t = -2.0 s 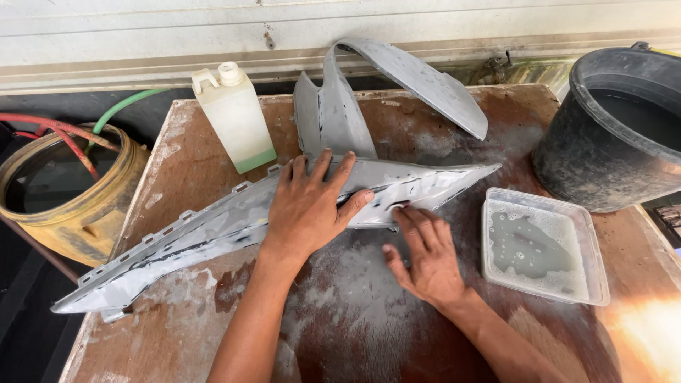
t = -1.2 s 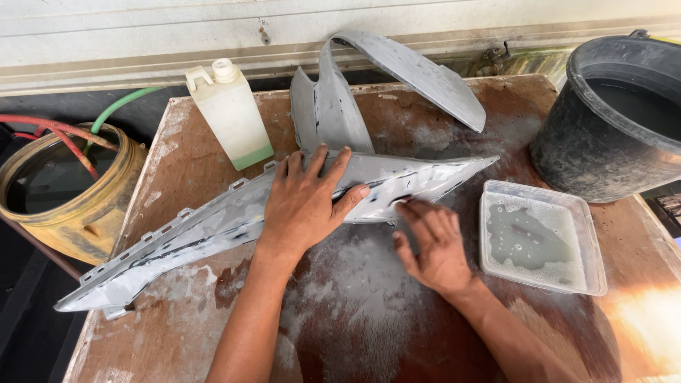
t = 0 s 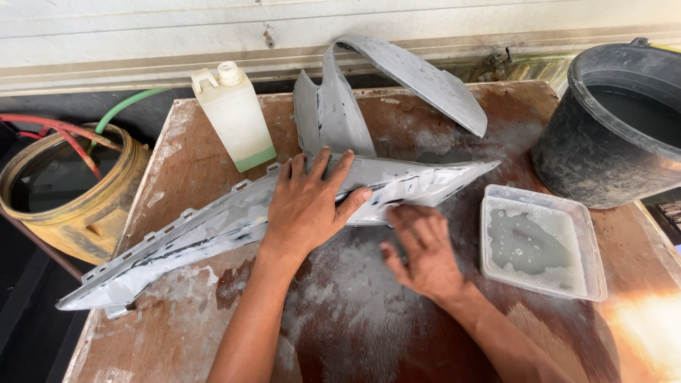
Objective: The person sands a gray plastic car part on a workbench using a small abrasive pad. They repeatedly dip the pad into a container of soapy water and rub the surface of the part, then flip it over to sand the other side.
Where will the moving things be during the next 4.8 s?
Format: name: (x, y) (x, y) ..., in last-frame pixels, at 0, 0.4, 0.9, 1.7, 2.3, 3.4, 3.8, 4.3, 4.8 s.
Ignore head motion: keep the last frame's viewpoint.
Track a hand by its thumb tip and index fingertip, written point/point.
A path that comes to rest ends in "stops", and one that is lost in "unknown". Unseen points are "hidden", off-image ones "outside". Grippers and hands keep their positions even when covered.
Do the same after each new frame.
small abrasive pad: (394, 207) (407, 205) (411, 206) (408, 204) hidden (432, 173) (403, 201) (400, 204) (380, 209)
right hand: (378, 241)/(381, 211) (394, 233)/(400, 206) (395, 235)/(404, 206) (407, 230)/(400, 210) (495, 232)/(490, 234) (388, 222)/(425, 176) (387, 234)/(388, 203) (390, 240)/(387, 208) (367, 255)/(370, 215)

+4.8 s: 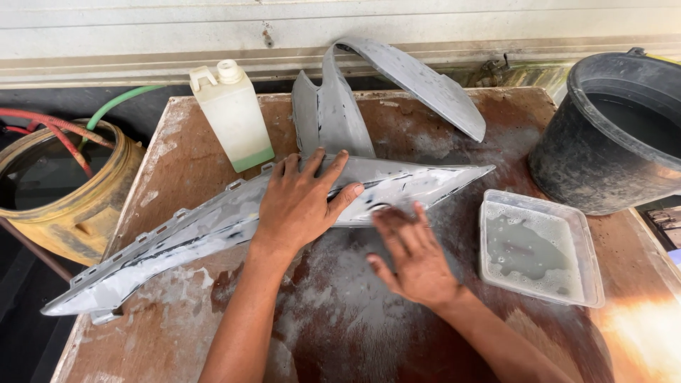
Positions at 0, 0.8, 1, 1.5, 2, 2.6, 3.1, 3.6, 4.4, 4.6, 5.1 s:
long gray plastic body panel: (261, 215) (259, 216) (261, 216) (262, 214) (274, 214) (274, 215) (270, 216) stops
small abrasive pad: (382, 211) (408, 205) (389, 213) (408, 213) (412, 188) (402, 193) (408, 181) (373, 189) (365, 203) (381, 183) (368, 189)
left hand: (357, 188)/(342, 154) (362, 198)/(347, 160) (360, 211)/(340, 161) (363, 220)/(343, 161) (366, 238)/(358, 163) (364, 237)/(353, 164) (367, 235)/(355, 166) (371, 235)/(354, 169) (351, 212)/(352, 170) stops
right hand: (369, 257)/(373, 216) (387, 237)/(394, 209) (388, 237)/(382, 216) (414, 225)/(403, 219) (416, 223)/(403, 192) (392, 247)/(393, 201) (390, 245)/(398, 190) (377, 258)/(368, 200) (366, 273)/(363, 214) (377, 255)/(377, 191) (374, 248)/(368, 194)

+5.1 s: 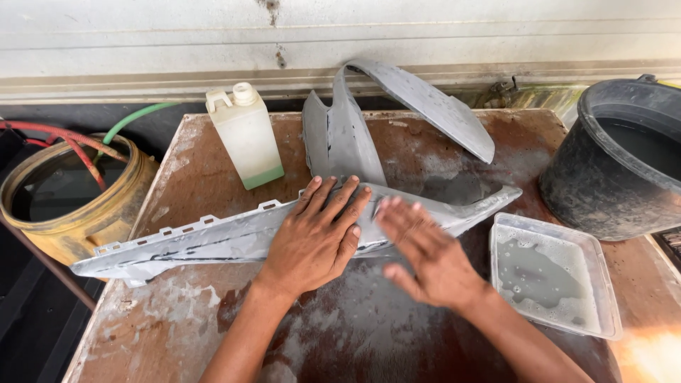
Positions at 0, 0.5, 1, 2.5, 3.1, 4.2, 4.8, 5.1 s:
small abrasive pad: (380, 207) (367, 228) (394, 205) (399, 203) (400, 202) (379, 228) (392, 214) (391, 213)
right hand: (385, 267)/(380, 212) (370, 298)/(368, 239) (385, 267)/(390, 213) (390, 266)/(397, 208) (393, 260)/(400, 206) (380, 289)/(377, 238) (384, 280)/(387, 222) (381, 280)/(389, 219)

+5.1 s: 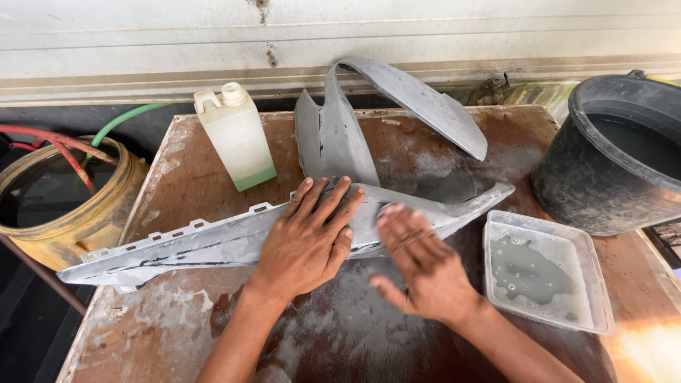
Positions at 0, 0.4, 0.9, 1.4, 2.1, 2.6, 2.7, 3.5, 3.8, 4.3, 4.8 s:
small abrasive pad: (383, 213) (369, 227) (391, 199) (366, 229) (372, 226) (374, 201) (358, 225) (372, 200) (375, 199) (368, 222) (381, 197)
right hand: (373, 281)/(381, 219) (370, 286)/(369, 237) (381, 259)/(391, 203) (363, 300)/(363, 239) (371, 290)/(368, 235) (369, 270)/(368, 214) (358, 297)/(354, 237) (367, 267)/(369, 209) (370, 261)/(372, 207) (364, 292)/(365, 229) (373, 252)/(383, 200)

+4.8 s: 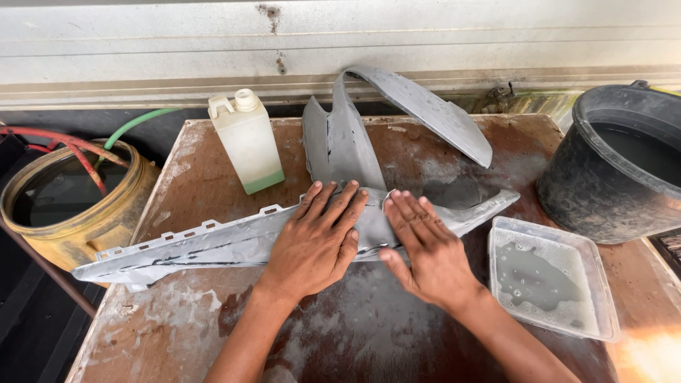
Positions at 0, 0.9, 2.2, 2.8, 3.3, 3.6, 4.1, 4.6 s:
small abrasive pad: (389, 199) (378, 219) (378, 221) (376, 218) (387, 208) (379, 217) (386, 214) (394, 202)
left hand: (355, 232)/(360, 192) (354, 233)/(358, 191) (355, 233)/(360, 190) (359, 242)/(358, 191) (366, 259)/(358, 192) (367, 267)/(359, 192) (369, 269)/(358, 199) (371, 260)/(358, 189)
right hand: (381, 253)/(391, 202) (363, 296)/(377, 222) (383, 268)/(377, 228) (383, 264)/(376, 225) (395, 250)/(388, 213) (390, 262)/(379, 224) (396, 260)/(387, 218) (402, 246)/(397, 207)

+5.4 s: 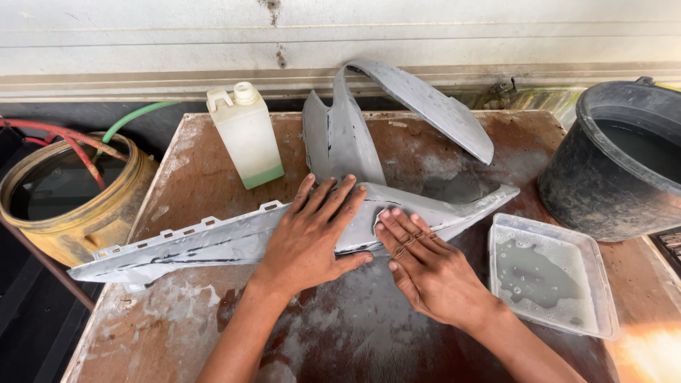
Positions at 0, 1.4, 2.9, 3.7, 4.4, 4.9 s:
small abrasive pad: (382, 217) (395, 208) (388, 211) (394, 206) (380, 218) hidden
right hand: (392, 264)/(380, 224) (393, 253)/(397, 213) (386, 271)/(386, 218) (382, 274)/(393, 212) (377, 291)/(379, 228) (471, 244)/(458, 221)

